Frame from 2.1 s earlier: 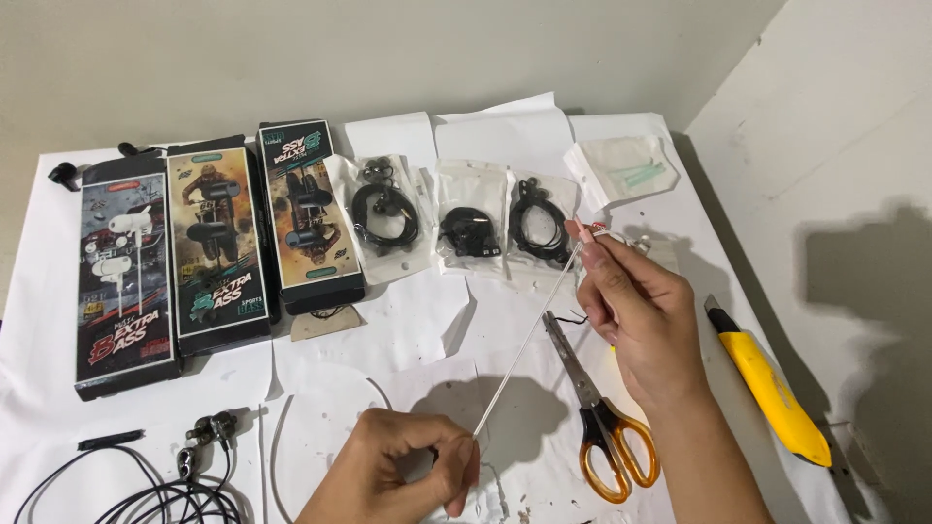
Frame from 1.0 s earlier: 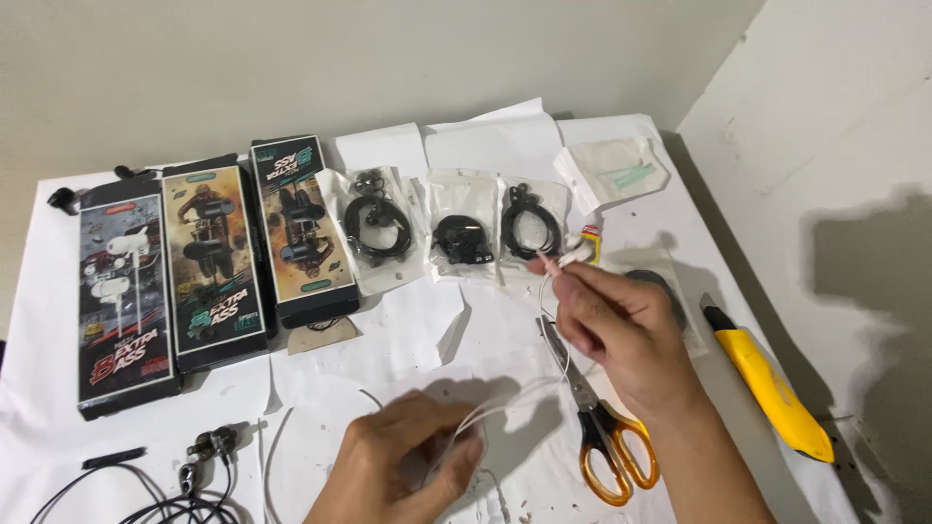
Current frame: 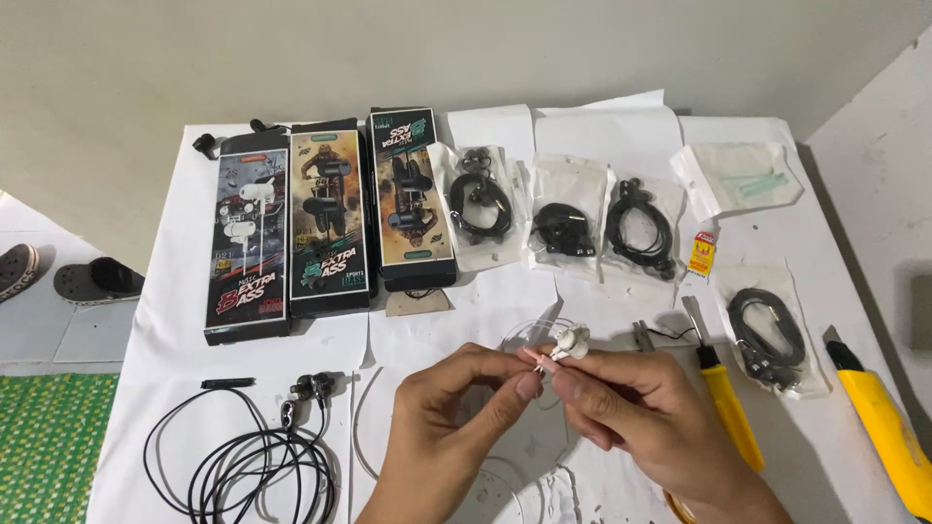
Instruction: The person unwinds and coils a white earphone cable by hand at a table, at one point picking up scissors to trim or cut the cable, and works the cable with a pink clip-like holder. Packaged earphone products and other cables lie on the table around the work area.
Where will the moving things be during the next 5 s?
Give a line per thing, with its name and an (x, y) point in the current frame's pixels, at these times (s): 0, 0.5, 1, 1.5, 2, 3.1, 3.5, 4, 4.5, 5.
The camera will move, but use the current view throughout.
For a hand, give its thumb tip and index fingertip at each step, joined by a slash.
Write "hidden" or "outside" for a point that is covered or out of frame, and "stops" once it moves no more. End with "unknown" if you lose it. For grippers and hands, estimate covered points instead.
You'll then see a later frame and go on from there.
white wired earphones: (542, 371) (533, 372) (534, 369) (533, 370) (534, 369) (519, 390) (525, 393) (530, 351) (529, 373) (534, 363)
small pink pointed tool: (542, 361) (535, 362) (540, 352) (539, 356) (562, 338) (536, 316) (697, 133) (587, 108) (588, 108) (567, 83)
left hand: (533, 392)/(539, 385) (531, 394)/(542, 382) (530, 396)/(540, 392) (535, 395)/(546, 381) (530, 398)/(540, 372) (519, 355)/(536, 363) (524, 349)/(535, 353) (526, 350)/(534, 356) (524, 351)/(536, 357) (534, 348)/(543, 355)
right hand: (567, 384)/(528, 369) (552, 389)/(517, 357) (554, 382)/(527, 353) (556, 382)/(528, 360) (567, 370)/(548, 325) (535, 349)/(519, 317) (671, 160)/(645, 167) (589, 122)/(597, 120) (592, 121)/(599, 126) (566, 99)/(569, 97)

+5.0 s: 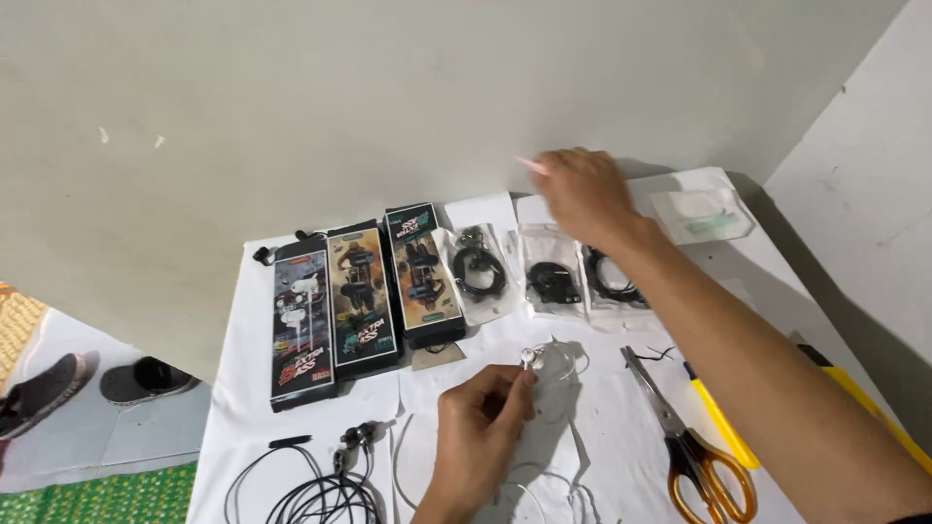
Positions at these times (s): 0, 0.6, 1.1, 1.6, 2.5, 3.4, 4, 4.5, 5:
white wired earphones: (533, 396) (531, 390) (538, 399) (530, 407) (515, 420) (505, 428) (507, 424) (513, 420) (511, 416)
small pink pointed tool: (533, 166) (627, 158) (604, 171) (592, 155) (529, 335) (527, 340) (537, 322) (547, 329) (533, 343)
left hand: (531, 382)/(540, 389) (525, 383)/(531, 391) (526, 384)/(533, 396) (529, 374)/(535, 376) (516, 365)/(528, 362) (500, 358)/(513, 356) (501, 355)/(508, 355) (505, 357)/(511, 353) (524, 368)/(516, 345)
right hand: (533, 178)/(537, 175) (631, 172)/(633, 170) (604, 183)/(601, 176) (604, 160)/(615, 165) (550, 348)/(517, 326) (550, 352)/(522, 339) (564, 331)/(532, 325) (569, 327)/(533, 325) (548, 345)/(522, 336)

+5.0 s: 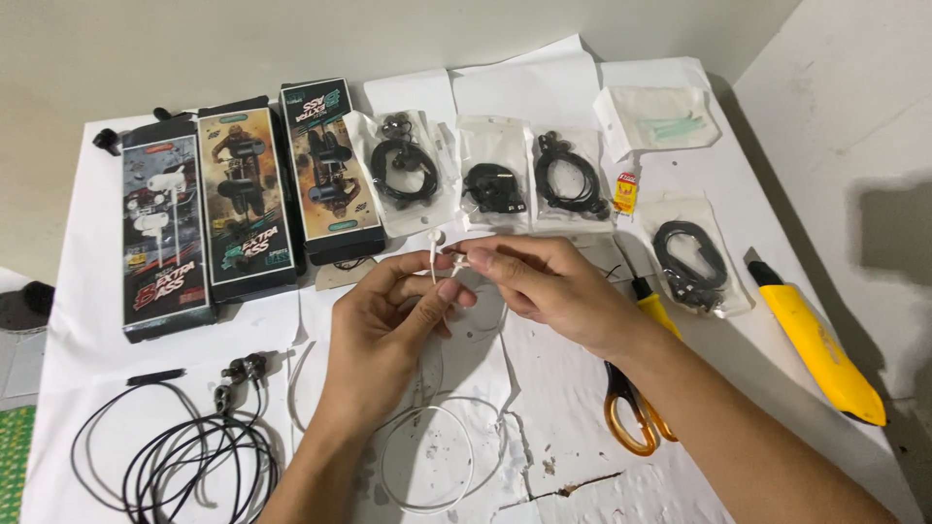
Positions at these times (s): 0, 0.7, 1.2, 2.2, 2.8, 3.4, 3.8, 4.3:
left hand: (455, 287)/(449, 260) (458, 283)/(457, 268) (456, 289)/(458, 275) (454, 290)/(456, 277) (467, 298)/(472, 286) (460, 289)/(470, 292) (457, 287)/(470, 287) (443, 277)/(462, 289)
right hand: (486, 259)/(457, 249) (490, 249)/(457, 253) (497, 239)/(459, 257) (484, 258)/(456, 265) (480, 253)/(457, 253) (492, 238)/(457, 255) (481, 256)/(447, 254) (495, 241)/(458, 232)

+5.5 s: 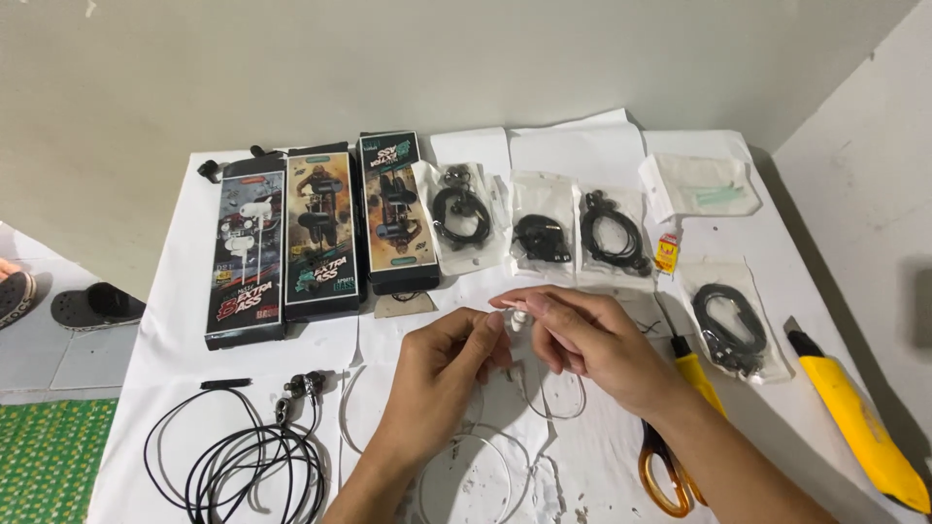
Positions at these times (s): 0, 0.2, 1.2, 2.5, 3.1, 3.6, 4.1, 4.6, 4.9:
white wired earphones: (502, 386) (496, 390) (488, 408) (479, 428) stops
small pink pointed tool: (515, 303) (522, 297) (531, 295) outside outside outside (547, 452) (558, 445) (562, 450)
left hand: (498, 322)/(512, 347) (494, 318)/(511, 345) (487, 326)/(503, 341) outside outside outside outside outside outside
right hand: (540, 300)/(498, 297) (547, 294)/(500, 295) (550, 278)/(529, 317) outside outside outside (547, 470)/(556, 448) stops

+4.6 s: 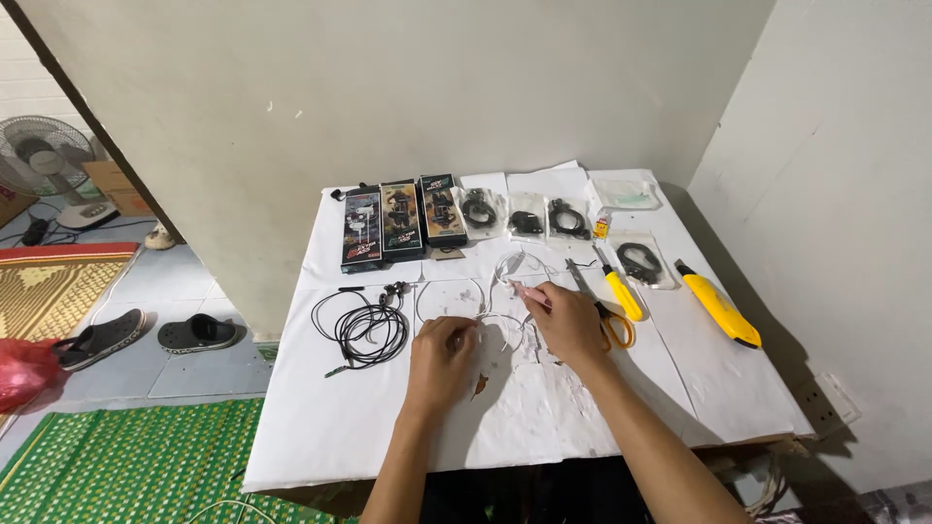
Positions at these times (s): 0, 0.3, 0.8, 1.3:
small pink pointed tool: (530, 293) (532, 294) (532, 297) (532, 314)
left hand: (471, 334)/(477, 329) (469, 333)/(476, 331) (469, 335)/(474, 332) (469, 390)/(453, 358)
right hand: (528, 299)/(533, 302) (527, 300)/(532, 302) (526, 306)/(530, 302) (526, 319)/(526, 305)

